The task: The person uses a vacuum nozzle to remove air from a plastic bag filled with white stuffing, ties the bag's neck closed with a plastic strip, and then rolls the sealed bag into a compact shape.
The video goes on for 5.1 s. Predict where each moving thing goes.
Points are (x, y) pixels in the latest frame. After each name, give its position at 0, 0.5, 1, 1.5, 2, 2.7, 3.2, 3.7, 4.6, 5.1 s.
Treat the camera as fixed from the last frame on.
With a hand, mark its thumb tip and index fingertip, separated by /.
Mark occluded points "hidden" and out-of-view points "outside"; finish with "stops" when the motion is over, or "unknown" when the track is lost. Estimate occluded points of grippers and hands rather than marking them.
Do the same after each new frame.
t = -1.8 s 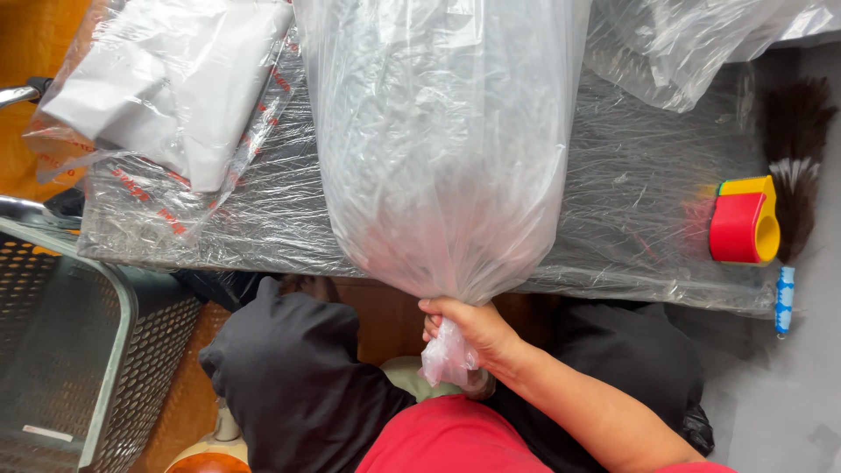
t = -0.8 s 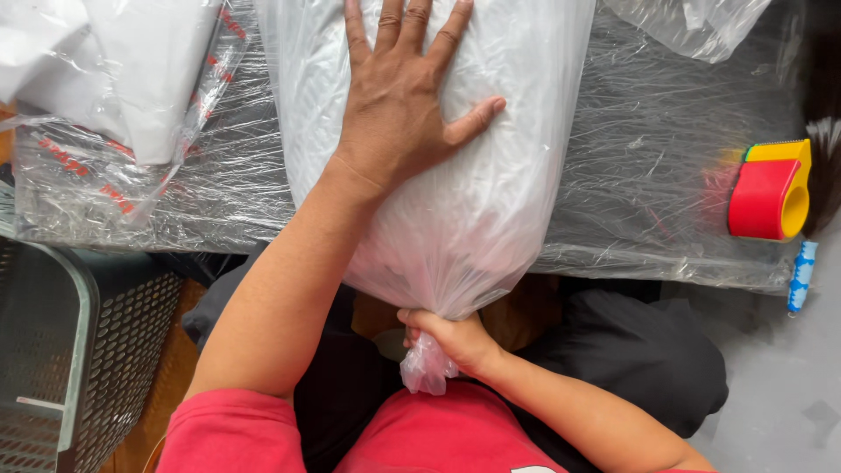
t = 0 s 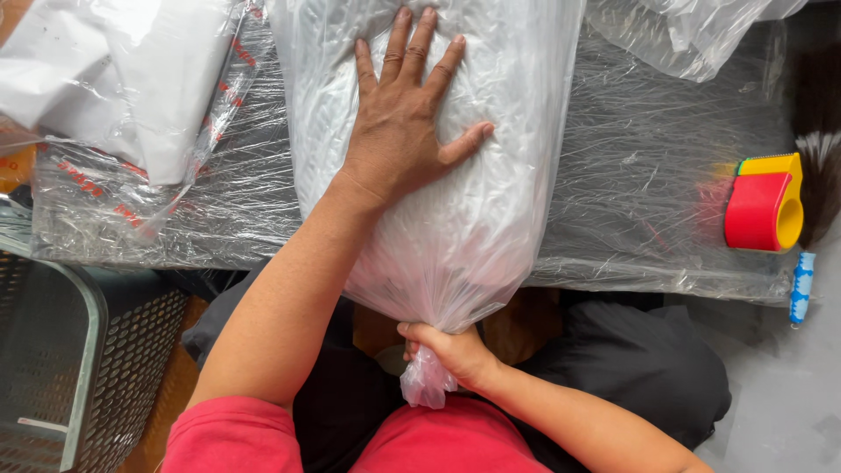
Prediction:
clear plastic bag of white stuffing: (427, 138) (428, 142) (429, 121) (445, 126) stops
left hand: (492, 129)/(462, 39) (489, 130)/(461, 43) (488, 135)/(461, 49) (499, 157)/(480, 72) (505, 156)/(484, 76) (501, 156)/(482, 79) (500, 156)/(481, 80) (500, 158)/(481, 80) (498, 158)/(479, 82) (501, 137)/(476, 76)
right hand: (400, 327)/(414, 339) (400, 328)/(411, 338) (398, 328)/(411, 337) (401, 341)/(415, 358) (406, 341)/(419, 356) (405, 340)/(417, 352) stops

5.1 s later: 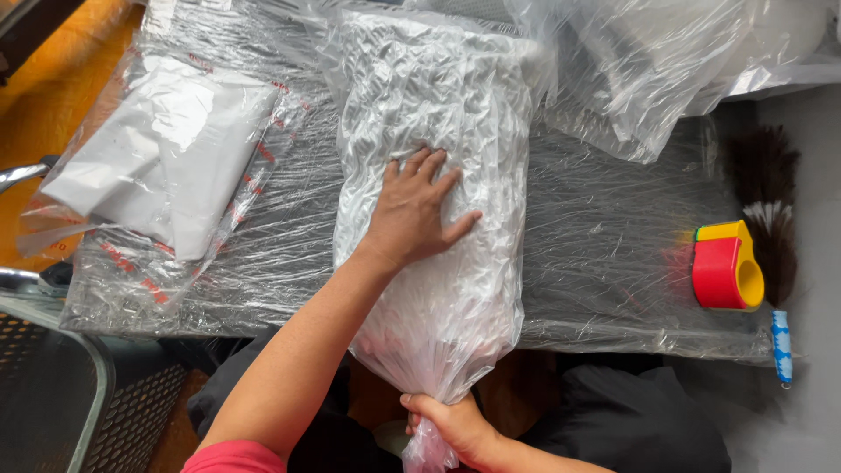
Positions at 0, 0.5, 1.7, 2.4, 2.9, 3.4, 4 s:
left hand: (478, 211)/(455, 165) (487, 94)/(442, 42) (479, 98)/(435, 55) (478, 100)/(434, 58) (479, 102)/(438, 62) unknown
right hand: (403, 398)/(415, 409) (406, 411)/(418, 423) (408, 413)/(418, 425) (408, 413)/(419, 427) (410, 416)/(421, 435) (411, 411)/(426, 427) (417, 414)/(430, 428)

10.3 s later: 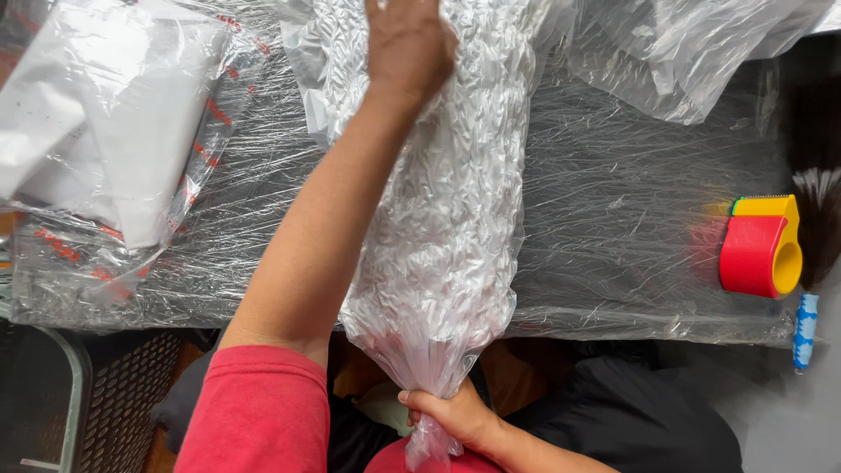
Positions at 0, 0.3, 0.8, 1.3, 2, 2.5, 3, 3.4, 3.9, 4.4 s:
left hand: (484, 39)/outside (539, 96)/(510, 19) (537, 98)/(510, 19) (536, 95)/(512, 20) (539, 101)/(520, 27) unknown

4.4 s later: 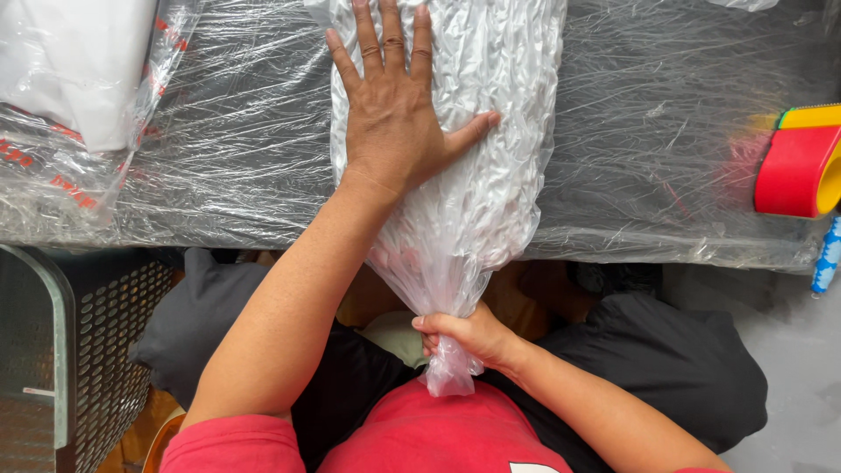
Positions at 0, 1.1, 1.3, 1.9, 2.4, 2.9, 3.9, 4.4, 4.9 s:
clear plastic bag of white stuffing: (447, 81) (445, 76) (445, 75) (457, 76) (464, 91) stops
left hand: (502, 117)/(419, 3) (527, 138)/(509, 56) (513, 110)/(484, 21) (450, 98)/(340, 56) (446, 89)/(348, 42) (579, 189)/(570, 79) (561, 171)/(564, 87) (561, 167)/(561, 72) (561, 170)/(550, 81)

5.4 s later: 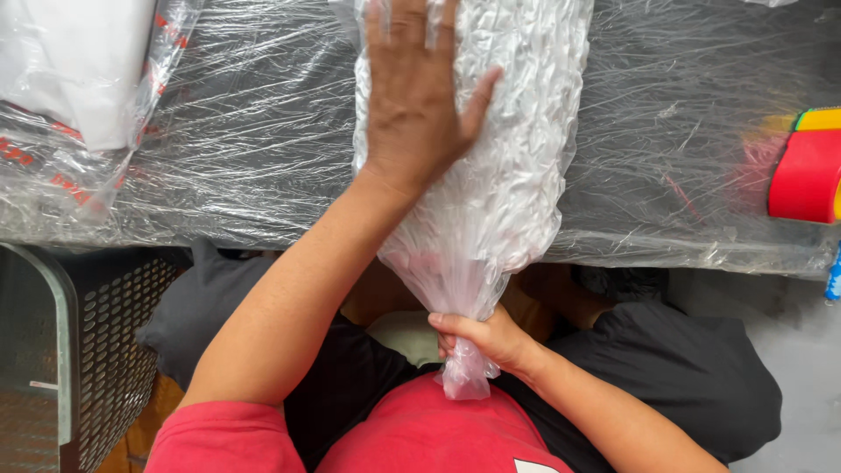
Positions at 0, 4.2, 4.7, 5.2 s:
left hand: (506, 74)/outside (622, 72)/outside (550, 260)/(564, 165) (422, 216)/(344, 195)

